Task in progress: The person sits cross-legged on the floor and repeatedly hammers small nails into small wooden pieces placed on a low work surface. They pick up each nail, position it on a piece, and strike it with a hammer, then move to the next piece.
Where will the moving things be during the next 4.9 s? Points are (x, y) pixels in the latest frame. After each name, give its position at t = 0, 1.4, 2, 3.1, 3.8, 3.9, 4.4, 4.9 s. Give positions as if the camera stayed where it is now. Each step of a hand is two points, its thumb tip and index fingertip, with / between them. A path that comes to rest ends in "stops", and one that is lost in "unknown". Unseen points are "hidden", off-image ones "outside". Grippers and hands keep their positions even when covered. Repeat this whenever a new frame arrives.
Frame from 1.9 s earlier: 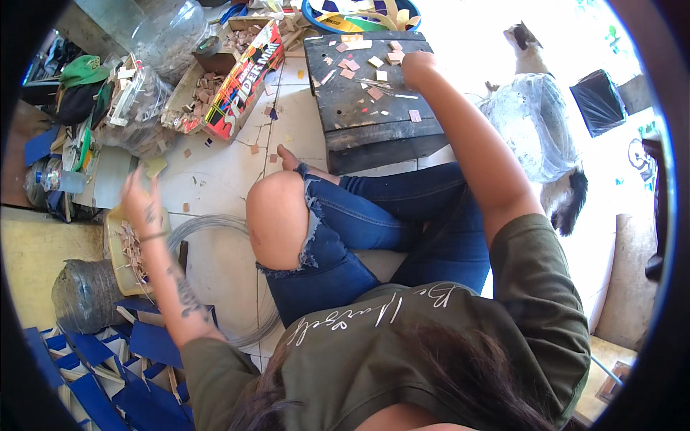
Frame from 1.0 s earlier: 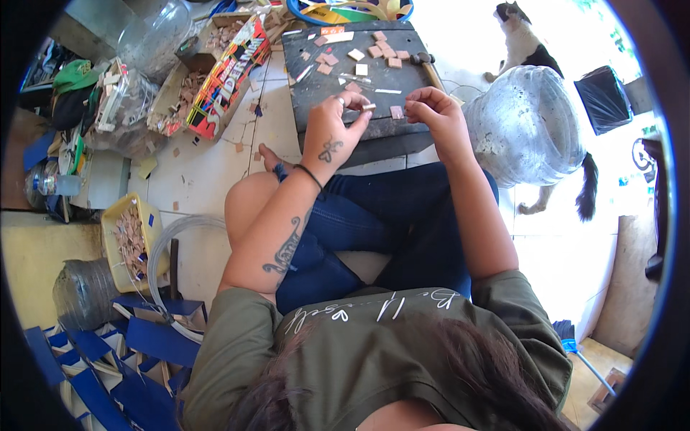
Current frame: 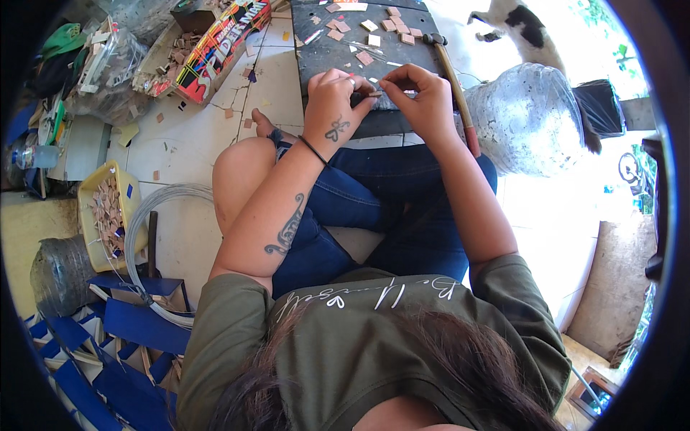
wooden-handled hammer: (454, 86) (434, 123) (446, 121) (437, 46) stops
small square wooden piece: (374, 94) (375, 87) (373, 82) (99, 196) hidden hidden hidden hidden
small square wooden piece: hidden hidden hidden hidden hidden hidden (391, 22) (372, 91)
left hand: (372, 99)/(369, 92) (377, 87)/(372, 88) (376, 89)/(372, 89) (106, 194)/(103, 195) (254, 51)/(249, 34) (315, 34)/(311, 21) (390, 32)/(382, 24) (371, 94)/(371, 88)
right hand: (384, 84)/(388, 80) (460, 184)/(461, 156) (455, 180)/(456, 153) (395, 74)/(399, 53) (384, 31)/(387, 31) (394, 38)/(396, 39) (410, 56)/(409, 47) (407, 77)/(409, 59)

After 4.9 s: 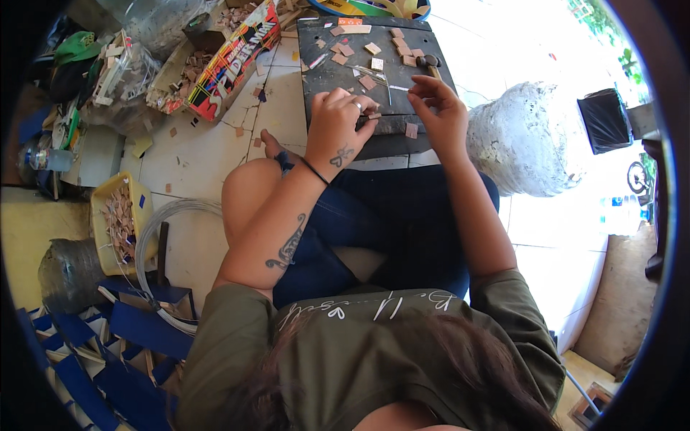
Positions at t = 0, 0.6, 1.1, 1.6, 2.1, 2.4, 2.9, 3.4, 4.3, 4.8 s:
wooden-handled hammer: (436, 72) (436, 72) (436, 72) (436, 72) (436, 72) (446, 115) (411, 184) (418, 171) (459, 127) (436, 79)
left hand: (374, 118)/(373, 112) (371, 121)/(368, 115) (374, 123)/(368, 116) (373, 123)/(369, 116) (381, 113)/(374, 113) (382, 113)/(374, 115) (381, 114)/(373, 116) (381, 113)/(372, 114) (380, 114)/(372, 116) (140, 168)/(137, 171)
right hand: (409, 100)/(411, 82) (407, 108)/(410, 104) (386, 106)/(392, 101) (382, 108)/(386, 101) (443, 125)/(456, 101) (456, 149)/(463, 126) (459, 206)/(459, 167) (459, 205)/(459, 167) (469, 172)/(474, 138) (417, 106)/(427, 92)

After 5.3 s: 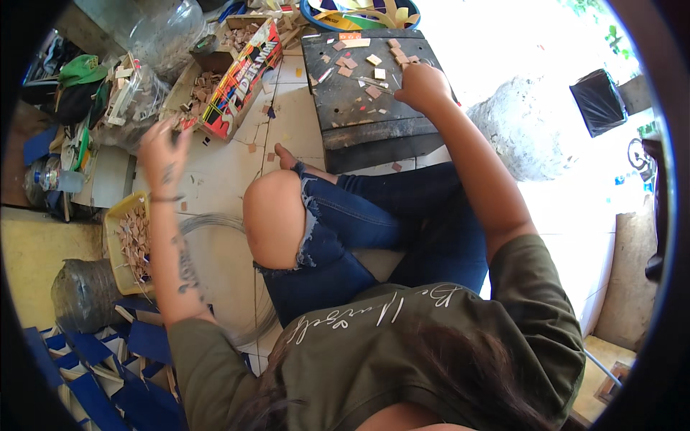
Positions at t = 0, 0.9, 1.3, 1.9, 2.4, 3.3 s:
small square wooden piece: hidden hidden (405, 66) (385, 126) stops
left hand: (187, 133)/(173, 118) (404, 77)/(403, 68) (402, 85)/(402, 77) (385, 131)/(382, 125) stops
right hand: (401, 93)/(408, 90) (441, 113)/(437, 108) (446, 113)/(442, 107) (398, 112)/(403, 110) (392, 115)/(398, 112) (393, 116)/(399, 112)

